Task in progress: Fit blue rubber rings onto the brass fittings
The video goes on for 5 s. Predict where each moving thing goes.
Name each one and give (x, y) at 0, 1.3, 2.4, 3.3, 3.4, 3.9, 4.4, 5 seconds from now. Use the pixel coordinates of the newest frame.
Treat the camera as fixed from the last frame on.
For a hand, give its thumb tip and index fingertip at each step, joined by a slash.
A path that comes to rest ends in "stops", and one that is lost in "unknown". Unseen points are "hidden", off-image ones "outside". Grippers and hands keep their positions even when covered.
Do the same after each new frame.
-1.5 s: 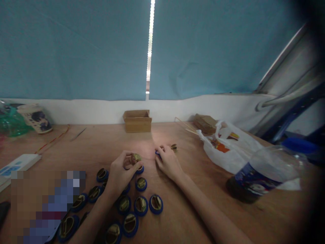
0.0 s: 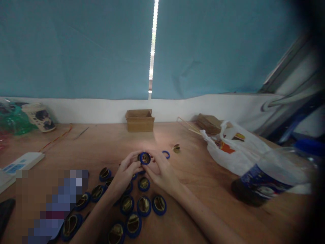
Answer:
brass fitting: (145, 159) (145, 160) (142, 162) (146, 165) stops
blue rubber ring: (145, 159) (145, 160) (143, 161) (146, 163) (146, 163) (144, 165) stops
left hand: (143, 161)/(145, 153) (146, 160)/(145, 151) (142, 157)/(145, 154) (147, 161)/(146, 159) (146, 161)/(146, 159) (145, 163)/(146, 160) stops
right hand: (147, 165)/(144, 153) (146, 166)/(143, 150) (155, 166)/(150, 148) (152, 164)/(145, 162) (151, 164)/(145, 163) (151, 166)/(145, 165) (148, 162)/(146, 166) (146, 161)/(146, 167)

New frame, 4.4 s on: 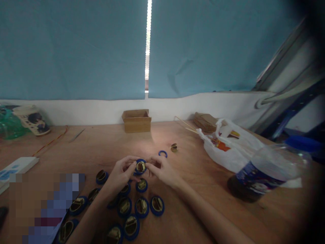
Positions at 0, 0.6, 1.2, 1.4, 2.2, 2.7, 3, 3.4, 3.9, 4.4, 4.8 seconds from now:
brass fitting: (140, 166) (142, 167) (144, 162) (143, 162) (143, 163) (139, 169) (136, 164) (139, 167) (139, 167) (132, 163) (124, 158)
blue rubber ring: (140, 166) (141, 167) (144, 162) (143, 162) (143, 164) (139, 166) (136, 164) (139, 168) (139, 168) (132, 164) (124, 160)
brass fitting: (174, 148) (174, 148) (174, 148) (174, 148) (174, 148) (174, 148) (174, 148) (174, 147) (171, 146) (148, 161) (147, 163)
left hand: (142, 161)/(143, 161) (142, 162)/(143, 162) (144, 165)/(143, 160) (142, 165)/(142, 159) (140, 160)/(143, 160) (140, 160)/(144, 162) (143, 167)/(139, 156) (145, 173)/(143, 159) (143, 170)/(146, 160) (137, 166)/(138, 156) (130, 159)/(127, 151)
right hand: (145, 163)/(143, 167) (142, 162)/(144, 167) (147, 157)/(146, 163) (147, 161)/(145, 162) (146, 160)/(145, 165) (142, 164)/(141, 164) (157, 149)/(154, 149) (173, 147)/(172, 144) (168, 144)/(169, 144) (146, 163)/(147, 162) (160, 152)/(158, 149)

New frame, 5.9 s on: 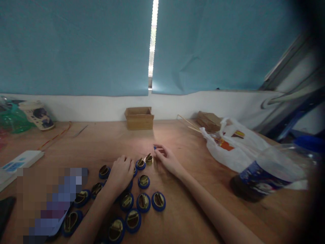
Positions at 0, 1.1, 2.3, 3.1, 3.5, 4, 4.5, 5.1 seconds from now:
brass fitting: (149, 159) hidden (144, 160) (144, 155) (147, 157) (145, 157) (145, 157) (146, 160)
blue rubber ring: (156, 148) (148, 152) (154, 146) (144, 155) (146, 157) (144, 157) (143, 156) (145, 159)
left hand: (132, 162)/(134, 168) (98, 141)/(101, 136) (149, 163)/(143, 155) (144, 159)/(141, 151) (145, 155)/(148, 151) (143, 154)/(145, 150) (142, 154)/(147, 151) (142, 158)/(147, 156)
right hand: (154, 150)/(152, 146) (147, 156)/(146, 151) (156, 146)/(153, 142) (145, 159)/(141, 150) (144, 161)/(143, 150) (154, 155)/(151, 149) (150, 155)/(147, 153) (150, 156)/(147, 158)

